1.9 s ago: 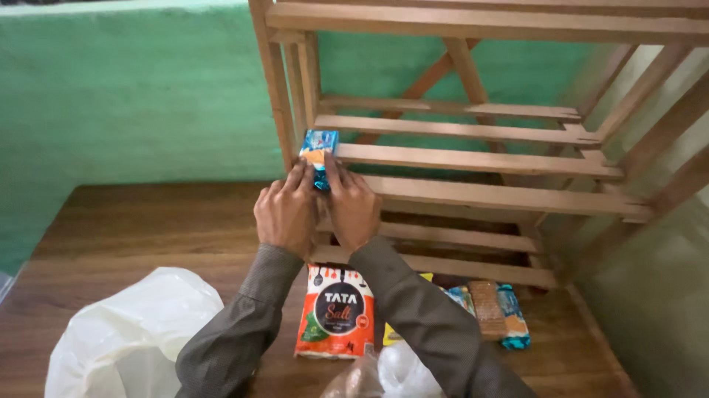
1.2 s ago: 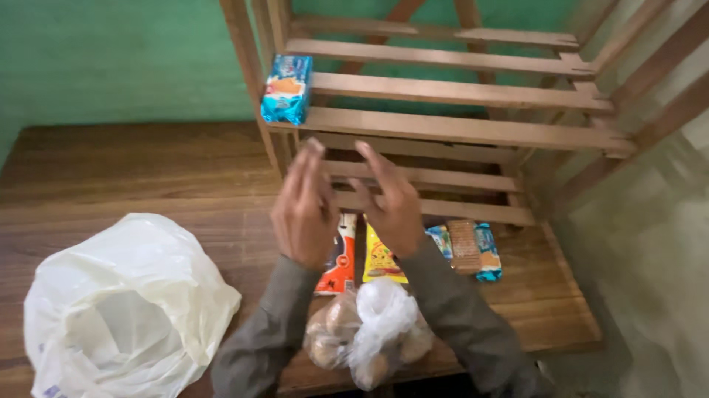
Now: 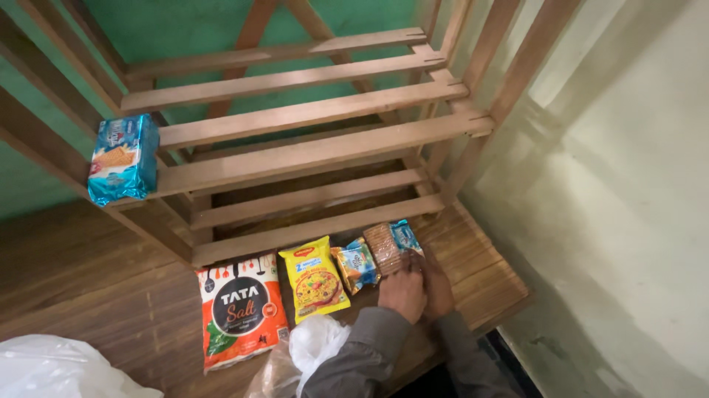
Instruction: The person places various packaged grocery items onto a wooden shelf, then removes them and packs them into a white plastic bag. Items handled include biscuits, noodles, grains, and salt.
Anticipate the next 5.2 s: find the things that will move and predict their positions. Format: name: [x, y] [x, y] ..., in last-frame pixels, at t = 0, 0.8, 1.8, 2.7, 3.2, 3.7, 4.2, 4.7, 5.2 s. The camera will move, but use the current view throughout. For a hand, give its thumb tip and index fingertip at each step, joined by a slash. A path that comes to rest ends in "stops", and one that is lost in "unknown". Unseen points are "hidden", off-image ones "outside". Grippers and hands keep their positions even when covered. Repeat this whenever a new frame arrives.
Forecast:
blue biscuit packet: [407, 241] [412, 238] [101, 127] [92, 135] stops
clear pack of brown biscuits: [383, 247] [383, 247] [383, 247] [383, 247] [384, 245] [385, 243] [393, 246] [399, 248] [260, 173]
left hand: [419, 290]/[411, 260] [414, 279]/[396, 248] [65, 187]/[29, 154] [112, 235]/[75, 189] [333, 262]/[335, 246] [391, 293]/[385, 261] [393, 297]/[386, 259] [387, 294]/[375, 265] [238, 249]/[223, 220]
right hand: [404, 278]/[409, 248] [415, 275]/[424, 250] [87, 191]/[63, 148] [129, 219]/[126, 162] [355, 246]/[353, 225] [388, 290]/[388, 251] [395, 285]/[397, 256] [395, 299]/[407, 263] [249, 241]/[262, 195]

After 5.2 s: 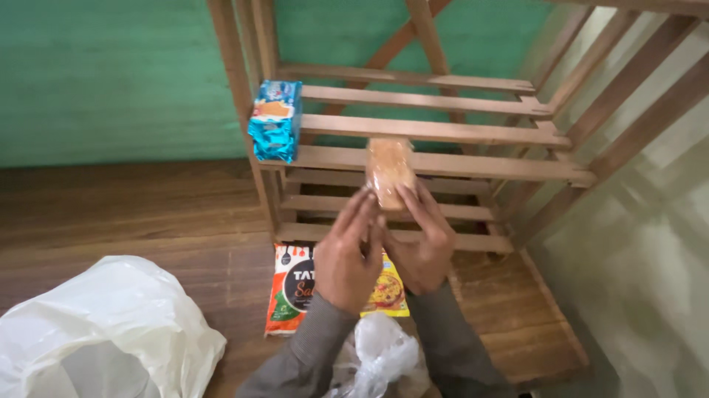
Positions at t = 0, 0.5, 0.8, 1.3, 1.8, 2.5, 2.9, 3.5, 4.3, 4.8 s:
clear pack of brown biscuits: [390, 171] [312, 127] [308, 130] [314, 139] stops
clear pack of brown biscuits: hidden hidden hidden hidden hidden [446, 272] [456, 279] [466, 257] [319, 107] [310, 110]
left hand: [379, 221]/[372, 196] [302, 189]/[295, 150] [303, 192]/[295, 155] [311, 196]/[304, 163] [397, 254]/[396, 228] [465, 315]/[458, 290] [465, 324]/[454, 291] [459, 293]/[455, 259] [298, 160]/[293, 125] [295, 172]/[288, 135]
right hand: [379, 220]/[403, 185] [297, 162]/[316, 126] [295, 163]/[311, 132] [311, 171]/[343, 123] [430, 238]/[435, 219] [452, 310]/[450, 279] [450, 311]/[460, 287] [460, 300]/[483, 271] [307, 146]/[327, 106] [299, 146]/[322, 106]

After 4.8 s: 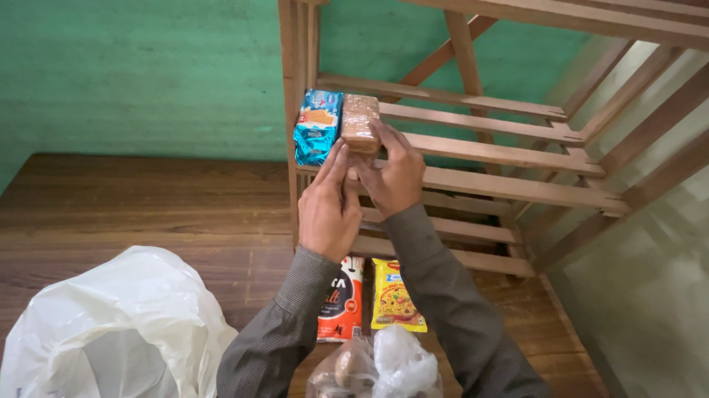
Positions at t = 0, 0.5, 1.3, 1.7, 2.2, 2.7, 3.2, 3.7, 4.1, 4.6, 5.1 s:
small blue and gold biscuit packet: [441, 293] [441, 293] [442, 291] [448, 289] [472, 264] [431, 173] [401, 151] [399, 154] [398, 161] stops
left hand: [348, 178]/[344, 143] [390, 221]/[384, 194] [433, 309]/[431, 303] [437, 310]/[437, 298] [462, 293]/[455, 265] [417, 212]/[403, 175] [396, 194]/[380, 152] [395, 210]/[380, 168] [391, 231]/[382, 192] [432, 299]/[435, 282] [440, 314]/[439, 300]
right hand: [350, 154]/[375, 118] [421, 195]/[430, 173] [447, 318]/[457, 286] [449, 316]/[460, 287] [469, 298]/[491, 263] [429, 198]/[451, 163] [399, 172]/[418, 138] [399, 179]/[422, 140] [407, 193]/[445, 149] [443, 314]/[443, 273] [450, 317]/[453, 280]

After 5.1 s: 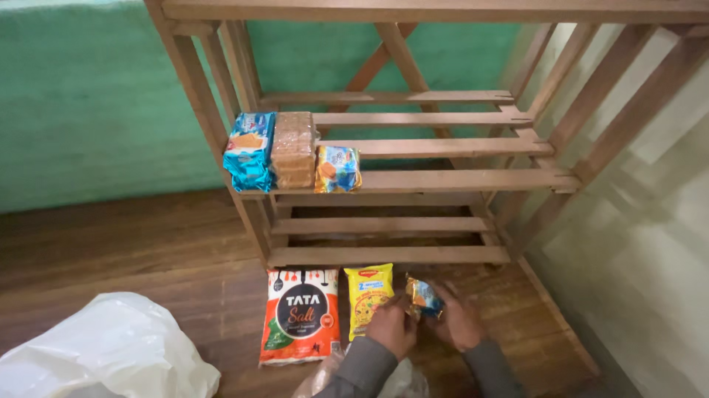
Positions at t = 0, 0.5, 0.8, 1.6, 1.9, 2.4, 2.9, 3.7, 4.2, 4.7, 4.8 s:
small blue and gold biscuit packet: [423, 296] [412, 249] [385, 196] [330, 135] [334, 140] stops
yellow Maggi noodle packet: [369, 297] [369, 297] [369, 297] [369, 297] [369, 297] [369, 297] [371, 300] [436, 269] [419, 174] [382, 148] [381, 151]
left hand: [414, 317]/[412, 303] [401, 268]/[388, 247] [370, 216]/[355, 191] [314, 195]/[307, 144] [314, 198]/[300, 145] [351, 288]/[347, 272] [360, 314]/[351, 292] [416, 298]/[409, 265] [407, 203]/[398, 174] [386, 209]/[374, 171] [386, 217]/[378, 175]
right hand: [429, 317]/[427, 278] [419, 274]/[427, 221] [392, 218]/[404, 166] [324, 160]/[341, 111] [322, 171]/[357, 104] [382, 275]/[385, 260] [375, 315]/[389, 287] [452, 295]/[462, 274] [447, 179]/[441, 165] [401, 148]/[401, 139] [395, 150]/[400, 144]

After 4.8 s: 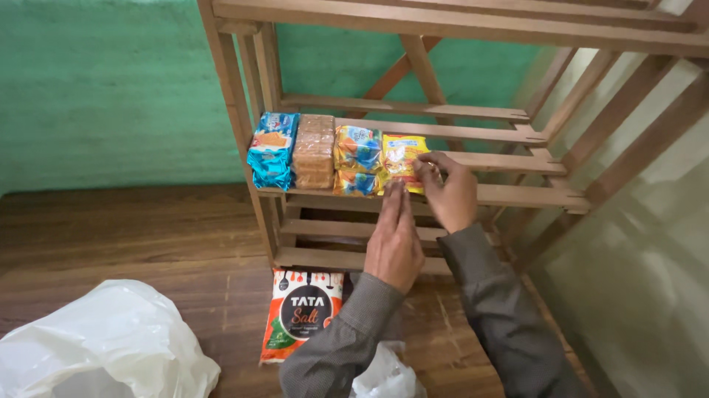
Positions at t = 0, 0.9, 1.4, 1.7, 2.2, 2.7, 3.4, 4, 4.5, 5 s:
clear pouch of dark seeds: [393, 317] [378, 304] [379, 304] [382, 303] [422, 303] [491, 280] [477, 162] [466, 165] [454, 164] [459, 166]
left hand: [404, 227]/[400, 186] [362, 319]/[357, 289] [368, 322]/[363, 304] [377, 312]/[368, 293] [402, 306]/[399, 287] [464, 293]/[459, 255] [469, 175]/[453, 149] [465, 197]/[460, 166] [447, 200]/[445, 172] [443, 228]/[453, 196]
right hand: [417, 164]/[422, 159] [390, 318]/[397, 295] [392, 322]/[391, 300] [395, 316]/[394, 296] [430, 312]/[431, 293] [503, 287]/[502, 260] [485, 163]/[479, 141] [482, 176]/[470, 150] [448, 169]/[446, 151] [459, 187]/[459, 160]

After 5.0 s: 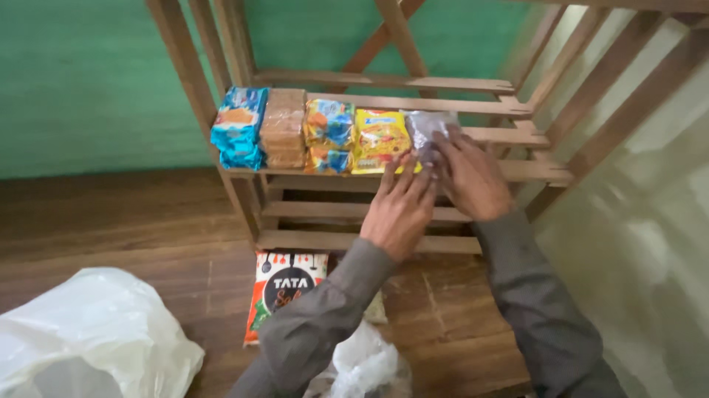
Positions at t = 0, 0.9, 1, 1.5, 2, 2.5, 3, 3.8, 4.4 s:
clear pouch of pale grains: [374, 306] [359, 283] [360, 285] [396, 284] [448, 282] [472, 188] [453, 141] [439, 138] [446, 143]
left hand: [419, 204]/[429, 171] [360, 297]/[343, 275] [362, 295]/[351, 274] [385, 289]/[383, 272] [439, 292]/[436, 268] [472, 198]/[456, 164] [446, 144]/[435, 118] [436, 158]/[434, 124] [391, 232]/[392, 209]
right hand: [436, 162]/[436, 133] [363, 297]/[370, 274] [367, 296]/[371, 274] [412, 291]/[410, 275] [462, 295]/[470, 271] [502, 193]/[501, 174] [474, 135]/[473, 125] [456, 141]/[452, 121] [446, 215]/[447, 200]

